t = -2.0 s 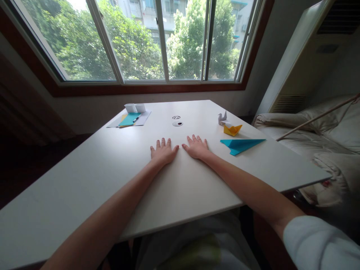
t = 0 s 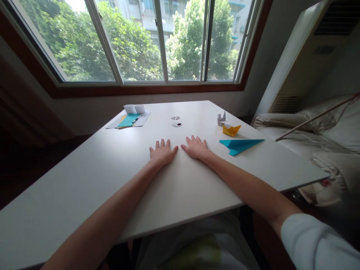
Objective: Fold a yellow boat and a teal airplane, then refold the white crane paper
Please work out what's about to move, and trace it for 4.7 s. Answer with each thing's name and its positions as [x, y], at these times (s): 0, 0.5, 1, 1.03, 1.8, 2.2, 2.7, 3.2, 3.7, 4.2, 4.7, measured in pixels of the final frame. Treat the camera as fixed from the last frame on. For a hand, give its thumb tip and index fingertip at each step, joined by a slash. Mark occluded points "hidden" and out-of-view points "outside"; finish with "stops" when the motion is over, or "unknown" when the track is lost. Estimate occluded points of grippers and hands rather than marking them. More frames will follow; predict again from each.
teal paper airplane: [240, 146] [240, 146] [221, 143] [218, 141] [178, 115] [191, 116] [183, 117] [183, 119] [178, 120] [175, 127] [171, 125]
left hand: [178, 146]/[168, 140] [170, 149]/[166, 143] [168, 146]/[168, 147] [168, 146]/[168, 147] [183, 143]/[179, 144] [184, 142]/[181, 142] [180, 139]/[177, 138] [179, 143]/[174, 140] [177, 141]/[174, 139] [165, 138]/[162, 137] [155, 132]/[153, 132]

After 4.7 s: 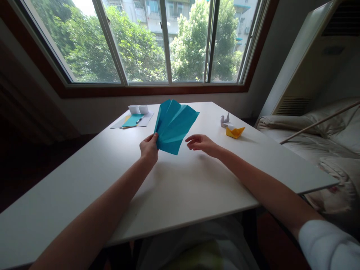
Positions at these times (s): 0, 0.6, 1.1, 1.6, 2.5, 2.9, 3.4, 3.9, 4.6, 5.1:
teal paper airplane: [175, 126] [185, 148] [189, 176] [191, 187] [182, 179] [181, 177] [182, 172] [176, 168] [173, 163] [171, 163]
yellow paper boat: [235, 133] [235, 133] [235, 133] [235, 133] [235, 133] [235, 133] [235, 133] [235, 133] [232, 134] [189, 133]
left hand: [158, 133]/[156, 133] [168, 136]/[167, 139] [181, 150]/[178, 151] [184, 158]/[184, 154] [186, 159]/[185, 152] [188, 164]/[188, 149] [189, 166]/[186, 150] [182, 164]/[182, 148] [177, 149]/[177, 147] [191, 149]/[185, 127]
right hand: [190, 146]/[186, 141] [212, 118]/[210, 119] [198, 146]/[196, 144] [193, 153]/[192, 153] [197, 143]/[196, 141] [189, 158]/[186, 149] [190, 156]/[189, 143] [236, 126]/[236, 126] [235, 131]/[234, 132] [195, 134]/[193, 134]

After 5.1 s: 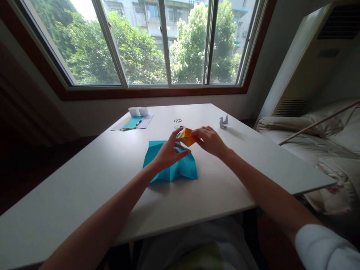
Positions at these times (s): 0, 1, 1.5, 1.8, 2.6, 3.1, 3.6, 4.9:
yellow paper boat: [187, 137] [183, 138] [179, 141] [179, 145] [180, 143] [176, 143] [172, 142] [176, 147]
left hand: [190, 150]/[184, 130] [177, 143]/[174, 129] [170, 138]/[170, 134] [174, 141]/[174, 137] [182, 143]/[180, 130] [179, 143]/[176, 132] [172, 140]/[169, 136] [180, 141]/[178, 144]
right hand: [194, 136]/[192, 136] [199, 130]/[197, 127] [195, 140]/[191, 139] [188, 142]/[184, 143] [184, 142]/[183, 143] [185, 142]/[183, 146] [181, 144]/[179, 148] [181, 151]/[177, 136]

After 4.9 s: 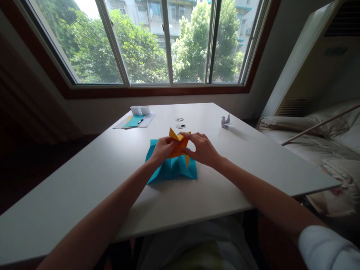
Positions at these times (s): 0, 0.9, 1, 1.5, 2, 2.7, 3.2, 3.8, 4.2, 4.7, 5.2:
yellow paper boat: [179, 145] [180, 141] [179, 140] [176, 136] [178, 139] [183, 146] [188, 138] [188, 143] [188, 151] [176, 136] [178, 136]
left hand: [182, 139]/[181, 142] [181, 137]/[179, 148] [179, 136]/[177, 146] [171, 131]/[174, 140] [175, 135]/[177, 136] [180, 139]/[182, 144] [188, 144]/[184, 134] [187, 149]/[185, 138] [185, 141]/[181, 150] [167, 129]/[169, 139] [168, 130]/[170, 139]
right hand: [184, 149]/[180, 134] [185, 149]/[182, 149] [185, 149]/[182, 148] [194, 136]/[193, 139] [188, 148]/[183, 143] [187, 146]/[182, 145] [192, 140]/[192, 140] [191, 137]/[191, 137] [189, 139]/[188, 136] [185, 143]/[190, 140] [190, 137]/[192, 142]

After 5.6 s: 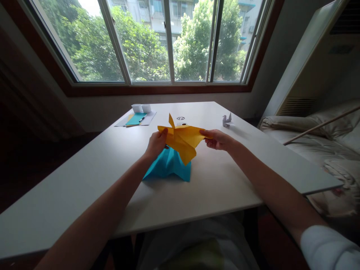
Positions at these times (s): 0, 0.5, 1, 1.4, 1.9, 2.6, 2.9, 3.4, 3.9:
yellow paper boat: [182, 140] [188, 137] [189, 153] [191, 149] [185, 141] [167, 153] [163, 159] [170, 155] [170, 156]
left hand: [170, 127]/[171, 137] [176, 133]/[176, 137] [179, 136]/[178, 138] [177, 134]/[175, 133] [161, 130]/[162, 130] [156, 143]/[158, 137] [157, 149]/[159, 145] [156, 153]/[160, 149] [162, 154]/[161, 147]
right hand: [199, 132]/[201, 134] [204, 130]/[205, 131] [199, 144]/[196, 138] [199, 137]/[199, 136] [204, 133]/[202, 131] [186, 152]/[180, 150] [182, 165]/[175, 162] [190, 157]/[188, 155] [186, 163]/[187, 148]

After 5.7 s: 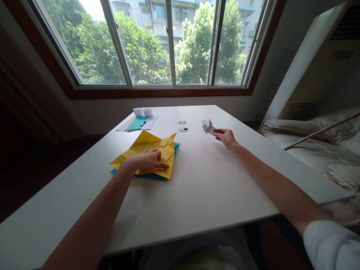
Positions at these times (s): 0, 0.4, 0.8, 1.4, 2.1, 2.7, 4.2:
white paper crane: [208, 127] [185, 135] [188, 138] [191, 141] [192, 145] [190, 144] [208, 154]
left hand: [168, 164]/[160, 161] [176, 145]/[174, 144] [184, 137]/[185, 141] [190, 143]/[190, 148] [190, 140]/[192, 145] [187, 139]/[185, 146] [190, 145]/[187, 145]
right hand: [214, 133]/[213, 131] [196, 144]/[194, 138] [195, 149]/[195, 143] [195, 149]/[193, 138] [197, 141]/[193, 137] [194, 143]/[197, 146] [204, 140]/[205, 143]

